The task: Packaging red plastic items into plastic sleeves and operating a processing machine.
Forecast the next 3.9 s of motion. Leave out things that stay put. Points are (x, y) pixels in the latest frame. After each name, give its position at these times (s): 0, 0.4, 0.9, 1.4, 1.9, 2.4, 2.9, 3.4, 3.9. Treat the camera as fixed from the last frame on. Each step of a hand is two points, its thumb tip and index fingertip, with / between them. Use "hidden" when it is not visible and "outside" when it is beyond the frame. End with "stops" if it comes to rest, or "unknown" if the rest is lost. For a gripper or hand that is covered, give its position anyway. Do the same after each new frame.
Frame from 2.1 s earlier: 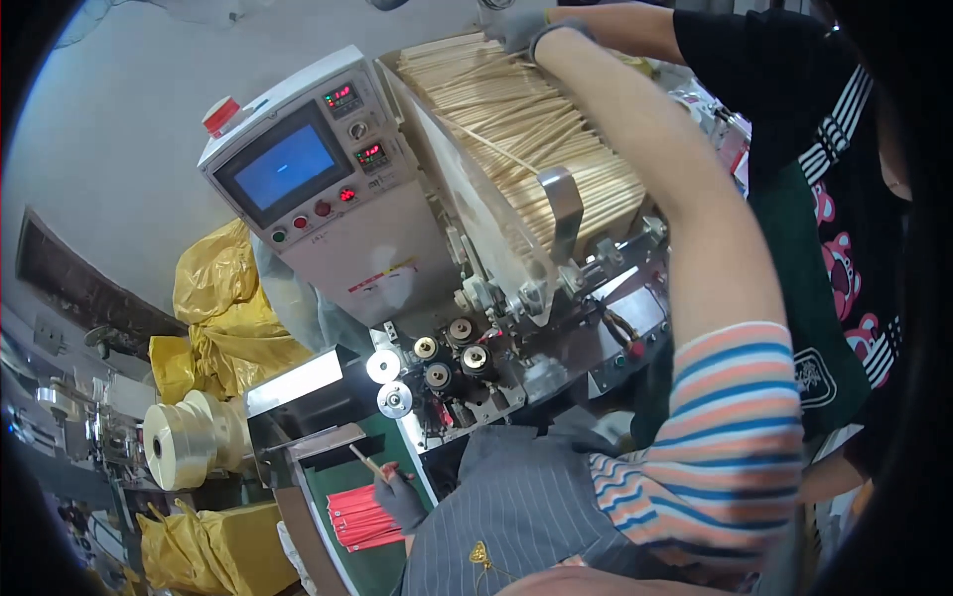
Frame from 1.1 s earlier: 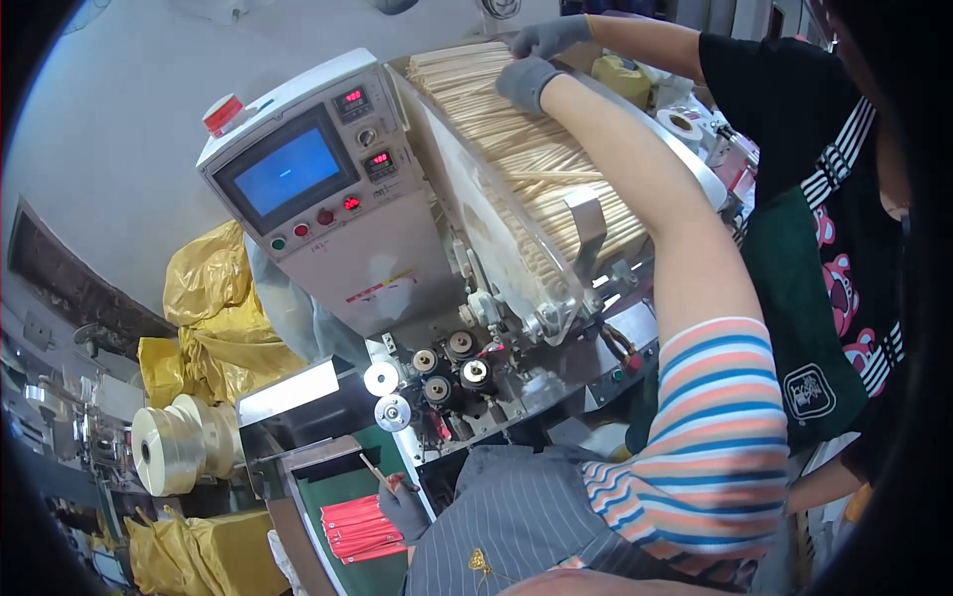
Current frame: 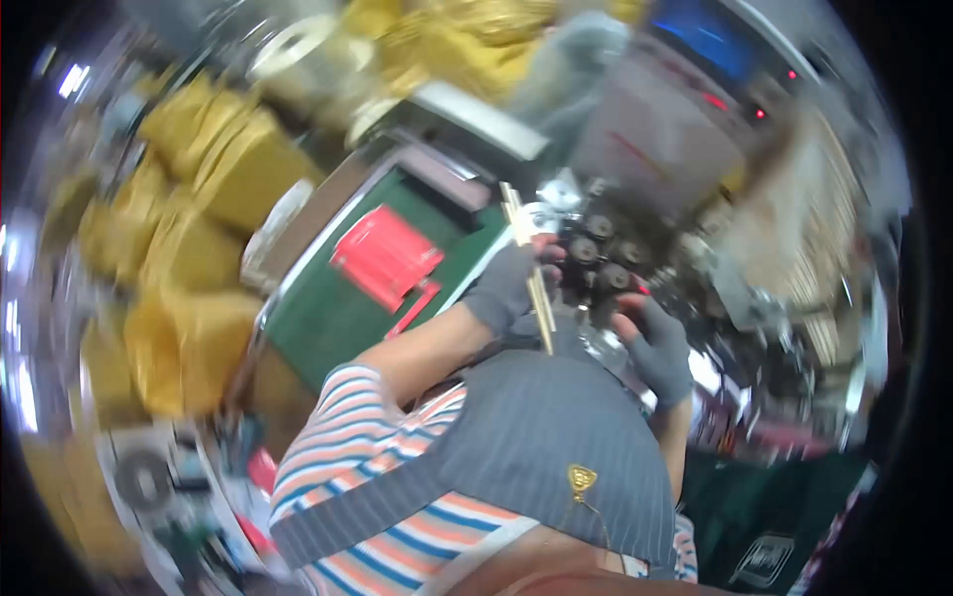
bunch of bare wooden chopsticks: (527, 268) (285, 300) hidden hidden hidden hidden hidden hidden hidden
left hand: (542, 241)/(555, 247) (265, 288)/(272, 284) (271, 268)/(285, 259) (593, 239)/(595, 235) (624, 286)/(624, 273) (630, 280)/(627, 274) (629, 279)/(627, 274) (626, 273)/(625, 267) (629, 279)/(633, 268)
right hand: (617, 323)/(621, 305) (557, 313)/(552, 293) (546, 324)/(547, 305) (596, 389)/(600, 386) (589, 426)/(591, 423) (597, 427)/(597, 425) (593, 428)/(597, 425) (595, 423)/(596, 421) (586, 430)/(589, 428)

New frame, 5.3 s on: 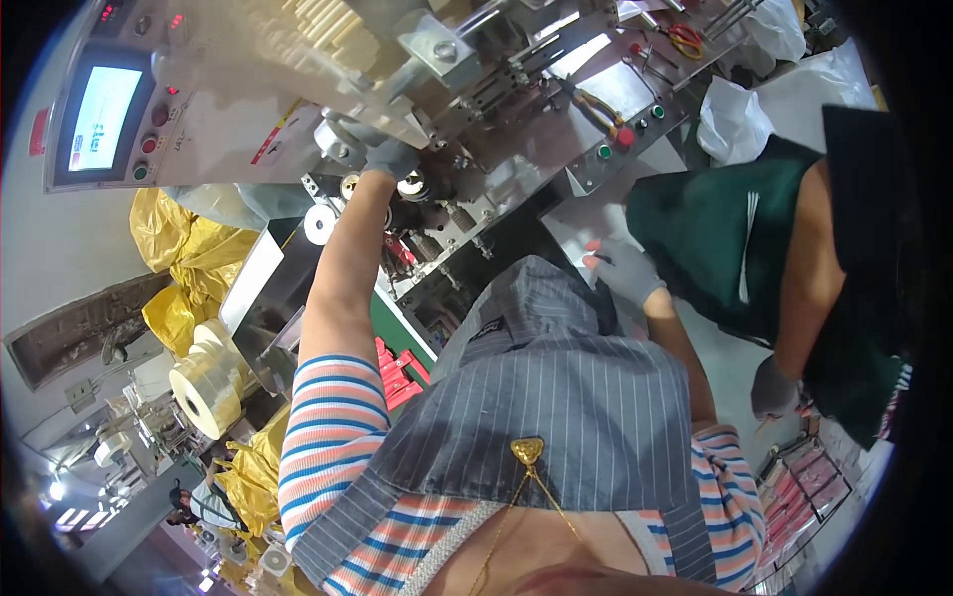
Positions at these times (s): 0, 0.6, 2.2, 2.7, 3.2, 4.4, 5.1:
left hand: (416, 144)/(421, 130) (418, 149)/(407, 121) (401, 164)/(386, 150) (391, 152)/(387, 146) (375, 175)/(368, 167) (374, 176)/(370, 167) (482, 130)/(488, 125)
right hand: (589, 261)/(594, 249) (639, 144)/(653, 119) (637, 130)/(640, 124) (654, 138)/(656, 125) (650, 136)/(650, 125) (656, 132)/(651, 114) (648, 131)/(646, 112)

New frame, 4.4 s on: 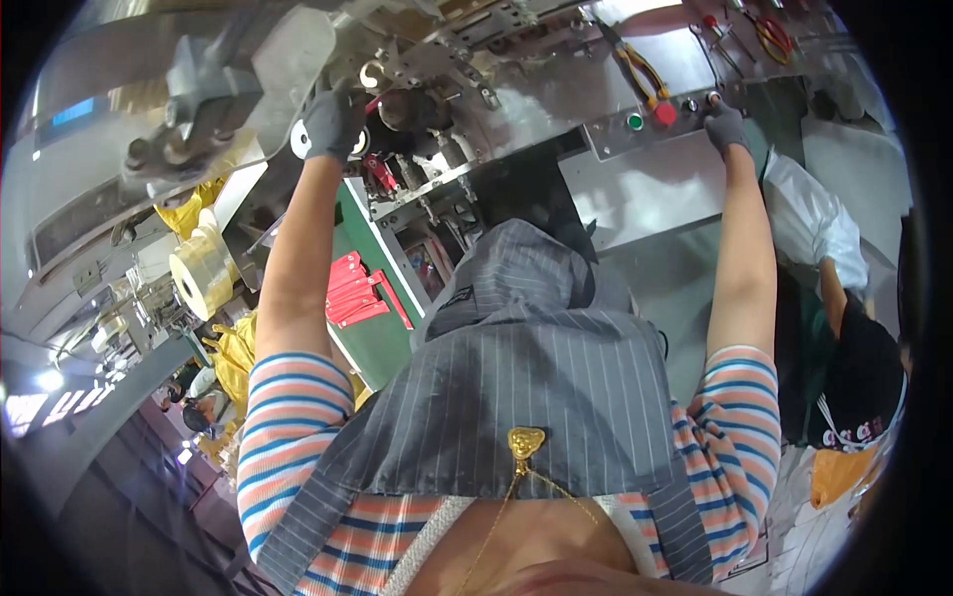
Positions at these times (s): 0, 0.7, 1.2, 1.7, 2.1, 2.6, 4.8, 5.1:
left hand: (362, 97)/(360, 87) (488, 64)/(499, 59) (485, 23)/(494, 17) (495, 28)/(500, 22) (489, 21)/(507, 18) (531, 42)/(526, 28) (482, 41)/(490, 43) (488, 28)/(475, 28)
right hand: (709, 118)/(710, 96) (700, 114)/(704, 92) (705, 124)/(710, 97) (711, 121)/(710, 95) (712, 130)/(714, 97) (708, 128)/(713, 96) (612, 60)/(612, 54) (507, 42)/(510, 45)

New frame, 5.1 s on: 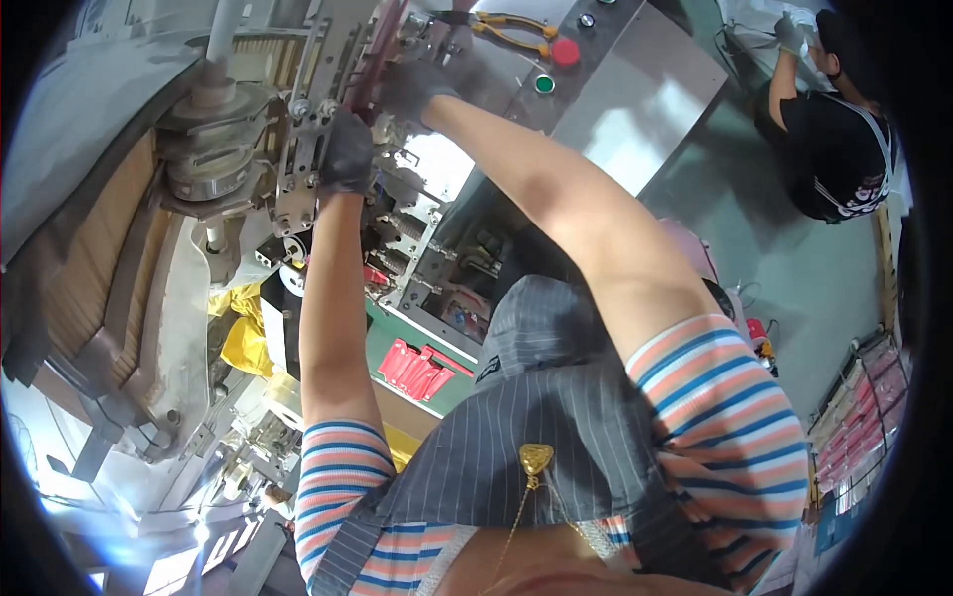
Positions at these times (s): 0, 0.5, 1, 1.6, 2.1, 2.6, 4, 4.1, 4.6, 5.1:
left hand: (350, 104)/(344, 109) (370, 111)/(358, 95) (363, 122)/(355, 106) (364, 122)/(356, 119) (373, 98)/(367, 103) (371, 98)/(366, 100) (369, 95)/(366, 95) (363, 90)/(364, 93) (393, 72)/(374, 69) (396, 89)/(383, 88)
right hand: (379, 100)/(389, 95) (370, 124)/(367, 110) (374, 126)/(367, 111) (549, 103)/(554, 93) (577, 58)/(580, 32) (618, 17)/outside (616, 26)/outside (617, 25)/outside (624, 20)/outside (626, 18)/(617, 3)

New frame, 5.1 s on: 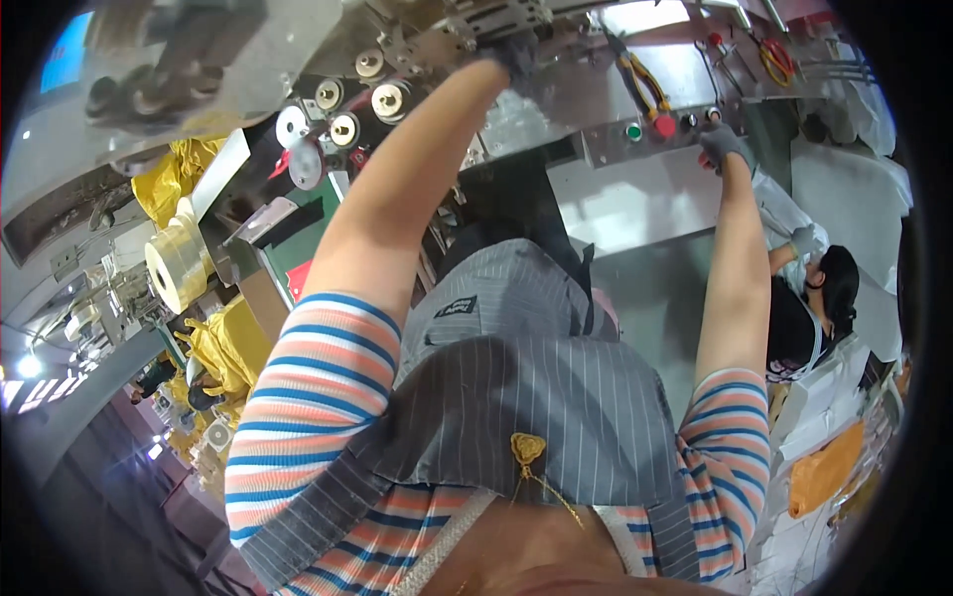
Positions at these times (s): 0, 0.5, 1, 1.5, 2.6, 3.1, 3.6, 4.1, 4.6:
strip of red plastic chopstick sleeves: hidden hidden hidden hidden (273, 187) (273, 187) (273, 187) (310, 204) (287, 178)
left hand: (515, 47)/(504, 38) (546, 30)/(535, 27) (552, 33)/(544, 33) (552, 38)/(545, 34) (543, 37)/(541, 33) (390, 167)/(389, 181) (318, 198)/(319, 200) (316, 168)/(317, 152) (305, 168)/(300, 161)
right hand: (705, 135)/(704, 122) (702, 138)/(709, 114) (698, 132)/(707, 107) (703, 136)/(709, 113) (705, 137)/(709, 117) (606, 239)/(611, 215) (594, 245)/(606, 222) (616, 152)/(643, 129) (629, 170)/(651, 134)

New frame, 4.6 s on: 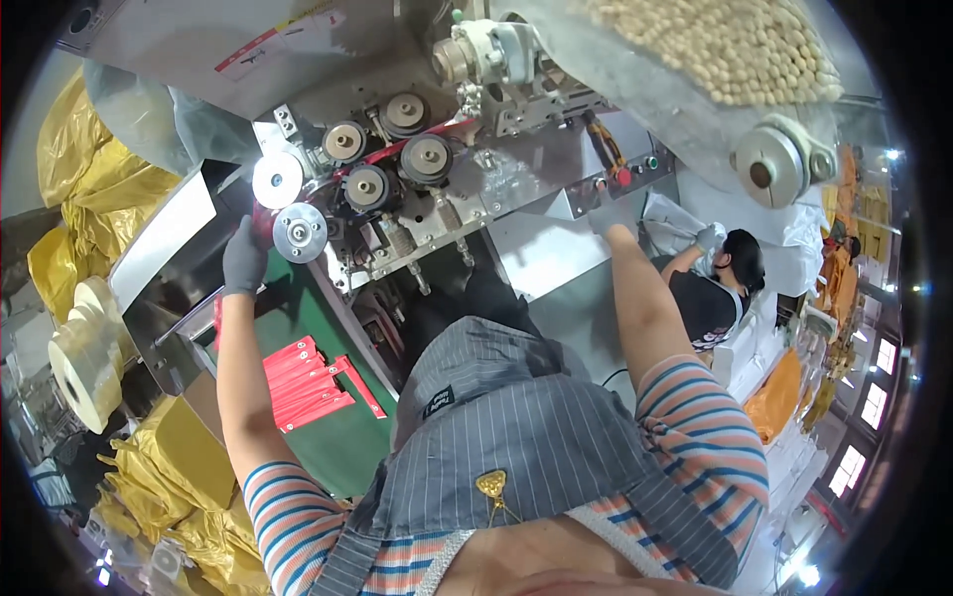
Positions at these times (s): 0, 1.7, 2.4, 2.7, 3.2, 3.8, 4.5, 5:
strip of red plastic chopstick sleeves: (250, 246) (371, 460) (592, 496) (579, 528) (487, 543) (480, 554) (428, 491) (377, 493)
left hand: (261, 235)/(254, 226) (353, 366)/(365, 350) (489, 451)/(489, 425) (504, 475)/(484, 454) (464, 488)/(484, 465) (443, 483)/(442, 468) (406, 470)/(382, 450) (369, 468)/(382, 451)
right hand: (595, 217)/(605, 184) (458, 388)/(426, 375) (641, 362)/(617, 348) (642, 418)/(598, 390) (477, 486)/(452, 467) (446, 526)/(450, 477) outside unknown

